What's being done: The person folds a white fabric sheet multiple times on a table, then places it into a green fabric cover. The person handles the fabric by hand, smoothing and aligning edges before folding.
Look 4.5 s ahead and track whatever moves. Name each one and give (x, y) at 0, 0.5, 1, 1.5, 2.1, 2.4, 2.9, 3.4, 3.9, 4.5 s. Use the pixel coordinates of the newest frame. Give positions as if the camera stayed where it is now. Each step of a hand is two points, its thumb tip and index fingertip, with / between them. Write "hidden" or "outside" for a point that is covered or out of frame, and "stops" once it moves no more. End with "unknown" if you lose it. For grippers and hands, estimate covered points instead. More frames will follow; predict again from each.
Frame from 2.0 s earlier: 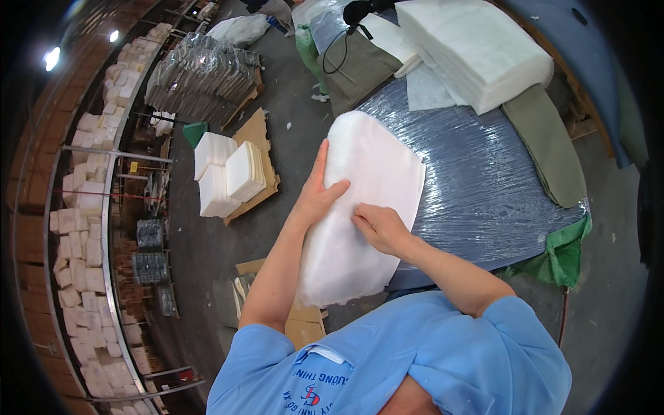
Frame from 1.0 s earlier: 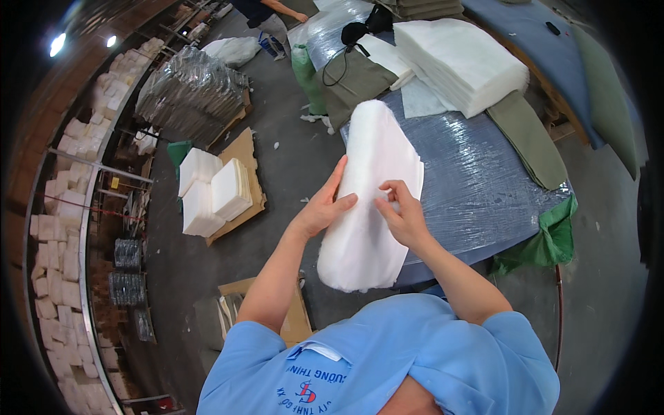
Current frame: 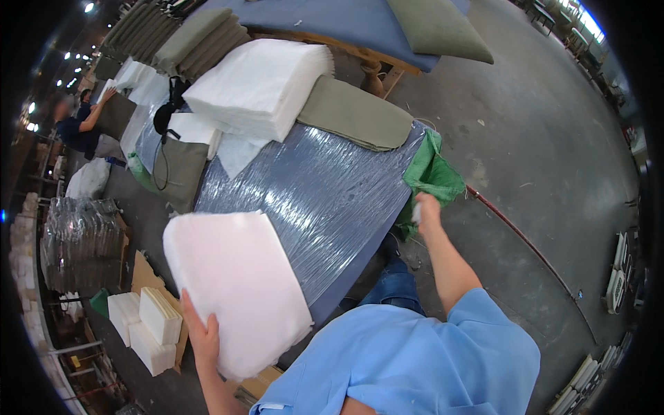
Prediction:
white padded cushion insert: (239, 288) (238, 284) (225, 297) (222, 314) (213, 306) (227, 303) (288, 273) (311, 253) (309, 266) (295, 250)
left hand: (210, 318)/(184, 290) (213, 330)/(184, 304) (217, 312)/(187, 287) (206, 328)/(214, 298) (263, 349)/(229, 334) (293, 349)/(255, 336) (309, 336)/(319, 326) (308, 316)/(326, 309) (268, 314)/(284, 307) (314, 304)/(314, 307)
right hand: (415, 194)/(413, 196) (432, 177)/(423, 185) (395, 164)/(400, 151) (226, 324)/(217, 285) (244, 342)/(233, 297) (216, 286)/(225, 230) (283, 236)/(309, 183) (330, 228)/(331, 206) (339, 238)/(333, 222) (282, 183)/(281, 169)

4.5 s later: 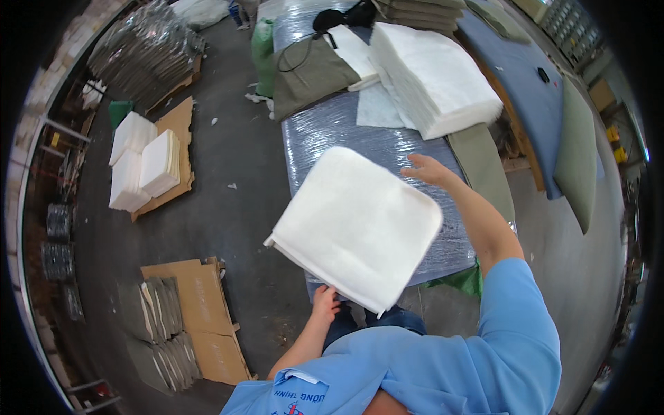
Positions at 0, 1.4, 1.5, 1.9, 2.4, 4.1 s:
white padded cushion insert: (355, 226) (370, 225) (370, 224) (375, 221) (372, 221) (303, 300)
olive green fabric cover: (483, 171) (483, 171) (487, 172) (485, 170) (540, 164) (237, 361)
left hand: (333, 282)/(325, 282) (356, 276)/(356, 256) (357, 274)/(353, 255) (368, 280)/(360, 266) (363, 270)/(358, 257) (272, 350)/(265, 342)
right hand: (407, 173)/(410, 160) (469, 202)/(474, 199) (467, 198)/(471, 196) (489, 185)/(488, 187) (565, 141)/(560, 143) (231, 335)/(249, 322)

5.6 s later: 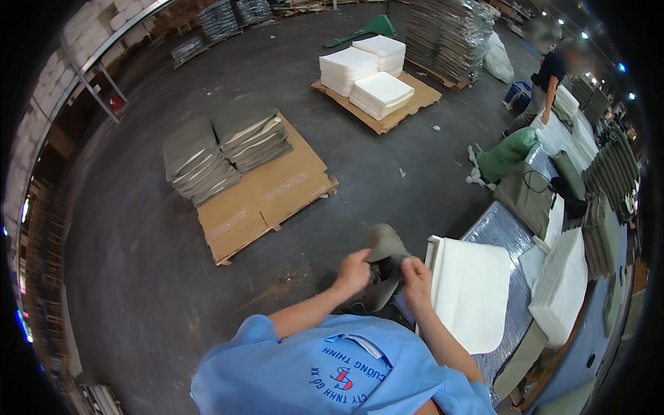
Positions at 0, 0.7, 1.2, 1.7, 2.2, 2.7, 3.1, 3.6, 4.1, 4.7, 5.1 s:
olive green fabric cover: (382, 265) (364, 225) (447, 263) (473, 294) (450, 309) (446, 311) (452, 291) (441, 248) (380, 266) (407, 232) (381, 242)
left hand: (365, 261)/(370, 244) (411, 245)/(420, 217) (459, 340)/(490, 316) (457, 307)/(437, 304) (438, 251)/(446, 225) (424, 244)/(430, 243) (424, 247)/(430, 231) (416, 228)/(418, 203) (357, 229)/(341, 216) (393, 252)/(401, 252) (310, 180)/(314, 177)
right hand: (408, 262)/(402, 267) (417, 251)/(416, 249) (447, 289)/(445, 289) (460, 282)/(457, 282) (459, 282)/(455, 283) (449, 276)/(446, 278) (460, 247)/(457, 250) (422, 236)/(419, 239) (463, 240)/(444, 254) (428, 247)/(420, 245) (459, 294)/(458, 296)

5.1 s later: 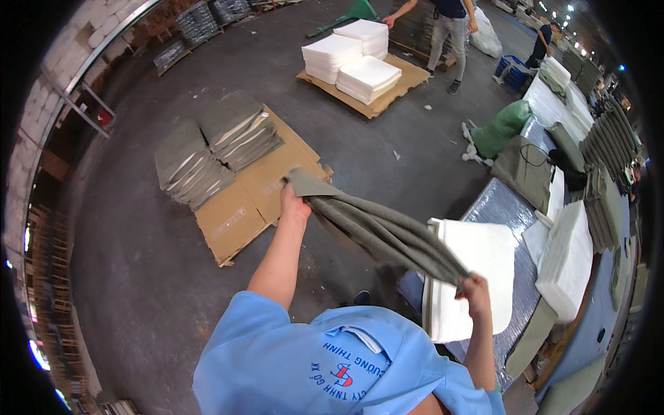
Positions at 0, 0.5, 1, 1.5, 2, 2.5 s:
olive green fabric cover: (379, 230) (384, 248) (401, 262) (395, 253) (405, 240) (405, 253)
left hand: (302, 174)/(306, 169) (399, 255)/(407, 237) (385, 251)/(392, 242) (372, 237)/(371, 226) (383, 239)/(389, 226) (376, 241)/(393, 231)
right hand: (463, 278)/(463, 279) (414, 252)/(410, 234) (408, 269)/(406, 259) (410, 236)/(409, 225) (419, 211)/(416, 204) (413, 209)/(421, 189)

